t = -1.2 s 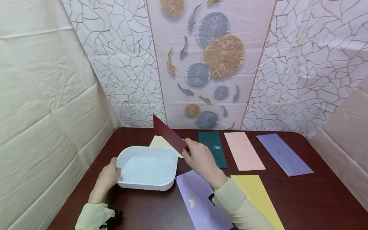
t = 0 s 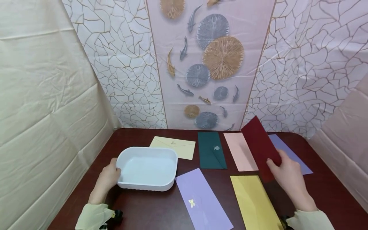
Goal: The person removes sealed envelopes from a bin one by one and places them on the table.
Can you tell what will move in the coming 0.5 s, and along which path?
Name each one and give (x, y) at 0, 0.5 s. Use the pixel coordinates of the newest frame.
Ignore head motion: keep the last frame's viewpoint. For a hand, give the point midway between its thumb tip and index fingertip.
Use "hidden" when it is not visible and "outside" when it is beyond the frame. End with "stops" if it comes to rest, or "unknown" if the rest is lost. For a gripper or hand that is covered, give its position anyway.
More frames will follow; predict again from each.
dark red envelope: (262, 148) (277, 157)
right hand: (273, 156) (291, 165)

